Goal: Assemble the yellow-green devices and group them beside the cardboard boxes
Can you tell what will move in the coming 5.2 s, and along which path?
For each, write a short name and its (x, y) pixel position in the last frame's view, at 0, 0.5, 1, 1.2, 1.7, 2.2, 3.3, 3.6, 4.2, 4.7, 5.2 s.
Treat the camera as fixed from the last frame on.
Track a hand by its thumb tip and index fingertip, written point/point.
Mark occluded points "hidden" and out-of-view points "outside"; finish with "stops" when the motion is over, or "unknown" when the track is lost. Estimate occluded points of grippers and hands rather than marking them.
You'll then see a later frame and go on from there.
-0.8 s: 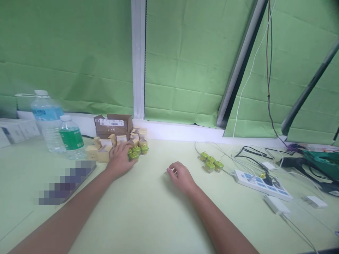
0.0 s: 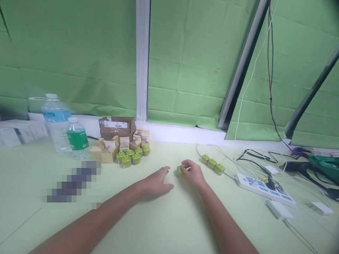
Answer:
yellow-green device: (181, 171) (169, 174) (181, 167) (180, 169) (169, 172) hidden hidden (166, 175) (165, 169) (167, 171) (168, 170)
small white insert: hidden hidden (181, 171) (180, 173) (170, 177) hidden hidden (174, 173) (177, 169) hidden hidden
left hand: (172, 186)/(171, 170) (170, 182)/(171, 171) (166, 175)/(164, 165) (162, 173)/(160, 164) (165, 179)/(172, 166) (166, 184)/(177, 172) (166, 186)/(177, 173) (166, 181)/(173, 170) (168, 174)/(169, 165) (171, 176)/(172, 166) (167, 175)/(169, 165)
right hand: (184, 166)/(182, 164) (172, 169)/(171, 172) (184, 162)/(183, 165) (183, 162)/(181, 166) (167, 176)/(166, 171) (169, 180)/(168, 179) (169, 182)/(167, 181) (171, 179)/(169, 176) (176, 175)/(174, 167) (174, 167)/(172, 170) (172, 170)/(170, 172)

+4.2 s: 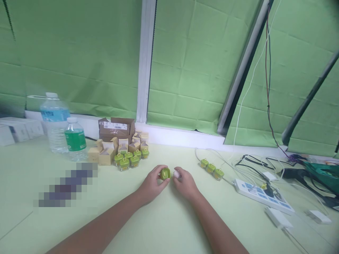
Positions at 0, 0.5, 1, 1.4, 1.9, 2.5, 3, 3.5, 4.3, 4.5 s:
left hand: (168, 179)/(169, 169) (170, 181)/(172, 171) (166, 179)/(169, 170) (168, 176)/(168, 174) (168, 173)/(166, 172) (168, 175)/(168, 175) (168, 179)/(171, 176) (169, 186)/(176, 177) (166, 175)/(165, 165) (168, 179)/(167, 169)
right hand: (175, 180)/(173, 171) (174, 171)/(171, 174) (172, 174)/(170, 176) (172, 175)/(169, 177) (171, 176)/(169, 178) (170, 178)/(169, 179) (172, 178)/(172, 179) (171, 183)/(173, 184) (177, 178)/(176, 176) (177, 181)/(175, 180)

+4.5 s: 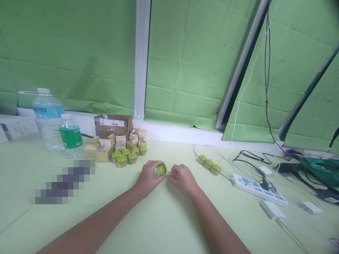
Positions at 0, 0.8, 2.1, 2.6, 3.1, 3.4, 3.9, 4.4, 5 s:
yellow-green device: (161, 170) (162, 179) (162, 180) (162, 179) (163, 177) (163, 177) (164, 179) stops
left hand: (165, 175)/(165, 165) (166, 181)/(168, 169) (153, 161)/(145, 168) (163, 184)/(166, 176) (162, 183)/(168, 174) (163, 181)/(167, 175) (163, 182)/(169, 178) stops
right hand: (175, 177)/(173, 176) (175, 182)/(174, 181) (176, 183)/(174, 183) (178, 184)/(175, 186) (175, 174)/(175, 177) (169, 174)/(168, 175) (168, 176)/(168, 184) (169, 176)/(169, 184) (167, 178)/(167, 186)

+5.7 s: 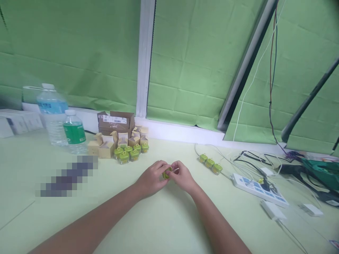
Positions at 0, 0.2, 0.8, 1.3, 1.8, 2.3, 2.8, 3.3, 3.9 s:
yellow-green device: (166, 174) (166, 174) (168, 170) (167, 169) (164, 166) (162, 165) (164, 168) stops
small white insert: hidden hidden hidden hidden (176, 169) (174, 165) (170, 166) stops
left hand: (166, 177)/(173, 170) (167, 178)/(174, 170) (169, 176)/(172, 167) (170, 176)/(170, 164) (168, 171)/(168, 162) (162, 170)/(165, 160) (164, 172)/(168, 162) stops
right hand: (168, 172)/(170, 169) (166, 173)/(166, 174) (170, 167)/(169, 171) (168, 167)/(168, 173) (178, 165)/(176, 165) (173, 166)/(174, 164) (169, 165)/(168, 165) (168, 168)/(167, 167) (167, 169)/(168, 167)

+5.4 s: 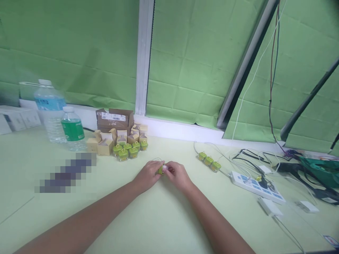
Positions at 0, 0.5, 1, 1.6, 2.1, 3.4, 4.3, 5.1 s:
yellow-green device: (161, 170) (161, 165) (160, 166) (164, 164) (171, 161) (164, 171) (149, 153) (141, 150)
yellow-green device: (216, 167) (216, 167) (216, 167) (216, 167) (216, 167) (216, 167) (216, 167) (192, 169)
left hand: (163, 172)/(167, 163) (166, 169)/(167, 161) (166, 170)/(166, 161) (166, 170)/(167, 157) (160, 168)/(157, 157) (165, 178)/(168, 168) (151, 157)/(150, 152) (164, 171)/(167, 164)
right hand: (164, 169)/(164, 170) (164, 166)/(168, 161) (167, 165)/(165, 165) (169, 161)/(167, 164) (175, 158)/(173, 161) (167, 167)/(162, 168) (170, 164)/(168, 165) (212, 157)/(216, 153)

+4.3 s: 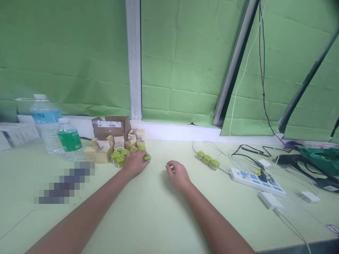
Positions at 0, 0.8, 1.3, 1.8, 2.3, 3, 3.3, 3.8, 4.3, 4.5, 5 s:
yellow-green device: (147, 157) (139, 155) stops
yellow-green device: (214, 164) (190, 169) (174, 172) (159, 173) (169, 170) (162, 169) (161, 171) (162, 172) (160, 172) (159, 172) (156, 172)
small white insert: hidden hidden hidden hidden (169, 173) (163, 175) (164, 176) (164, 178) (164, 179) (165, 180) (167, 172)
left hand: (148, 160)/(148, 156) (162, 174)/(164, 166) (167, 186)/(166, 170) (162, 180)/(163, 175) (161, 173)/(160, 158) (159, 179)/(166, 165) (157, 180)/(167, 167) (158, 181)/(169, 169) (159, 182)/(170, 170) (159, 182)/(171, 169) (153, 173)/(162, 168)
right hand: (168, 166)/(165, 168) (209, 155)/(213, 152) (179, 167)/(179, 169) (165, 166)/(165, 170) (170, 164)/(171, 167) (161, 173)/(160, 169) (162, 174)/(160, 172) (161, 177)/(159, 174) (164, 178)/(163, 177) (164, 177)/(162, 175) (166, 173)/(165, 168)

